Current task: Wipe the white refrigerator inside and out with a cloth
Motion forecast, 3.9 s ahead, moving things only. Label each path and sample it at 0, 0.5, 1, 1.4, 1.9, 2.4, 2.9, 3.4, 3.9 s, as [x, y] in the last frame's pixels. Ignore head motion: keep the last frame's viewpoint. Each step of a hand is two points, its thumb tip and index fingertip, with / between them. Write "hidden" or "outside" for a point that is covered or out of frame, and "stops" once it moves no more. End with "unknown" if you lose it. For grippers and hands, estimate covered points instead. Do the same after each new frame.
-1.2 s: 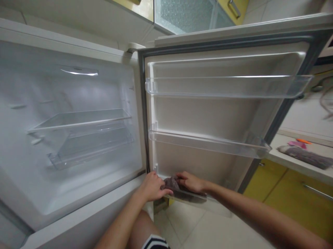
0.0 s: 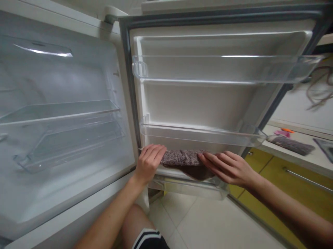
gray-brown patterned cloth: [185, 163] [182, 188] [180, 189] [182, 191] [178, 187] [182, 190] [184, 187] [181, 171] [160, 182]
white refrigerator door: [206, 104] [206, 104] [207, 109] [208, 109] [208, 107] [208, 110] [209, 111] [213, 114] [213, 114]
left hand: [157, 156]/[167, 149] [169, 195]/[168, 178] [164, 191]/[163, 182] [166, 189]/[166, 182] [167, 188]/[167, 185] [155, 186]/[156, 181] [169, 187]/[174, 189] [178, 175]/[174, 157] [147, 168]/[157, 172]
right hand: [211, 165]/[197, 162] [198, 198]/[197, 183] [194, 197]/[196, 190] [194, 197]/[196, 191] [188, 194]/[189, 190] [206, 198]/[209, 199] [191, 192]/[194, 196] [177, 175]/[174, 172] [167, 178]/[163, 161]

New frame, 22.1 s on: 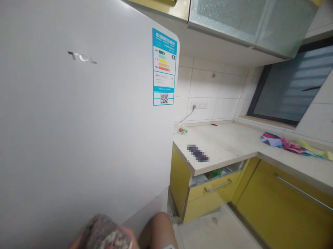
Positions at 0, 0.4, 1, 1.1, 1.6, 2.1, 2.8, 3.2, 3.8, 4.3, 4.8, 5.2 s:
gray-brown patterned cloth: hidden [149, 218] [150, 196] [149, 195] [142, 206] [139, 209] [137, 208] [134, 208] [132, 207] [131, 208] [134, 205] [132, 207]

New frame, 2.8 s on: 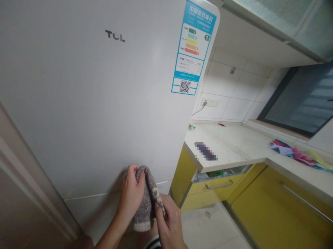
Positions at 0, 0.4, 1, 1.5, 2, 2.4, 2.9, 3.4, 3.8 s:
gray-brown patterned cloth: [146, 197] [143, 197] [140, 195] [139, 196] [141, 193] [140, 195] [142, 199] [148, 202] [154, 211]
left hand: [142, 171]/[140, 170] [140, 172]/[137, 171] [136, 176]/[140, 173] [132, 178]/[137, 176] [132, 179]/[136, 177] [130, 178]/[134, 176] [128, 190]/[136, 186] [134, 194]/[137, 190] [141, 191]/[140, 188]
right hand: [158, 203]/[150, 198] [151, 210]/[141, 199] [145, 202]/[145, 189] [134, 210]/[147, 189] [147, 203]/[148, 187] [149, 206]/[144, 207] [153, 201]/[151, 207] [160, 200]/[160, 203] [172, 194]/[176, 189]

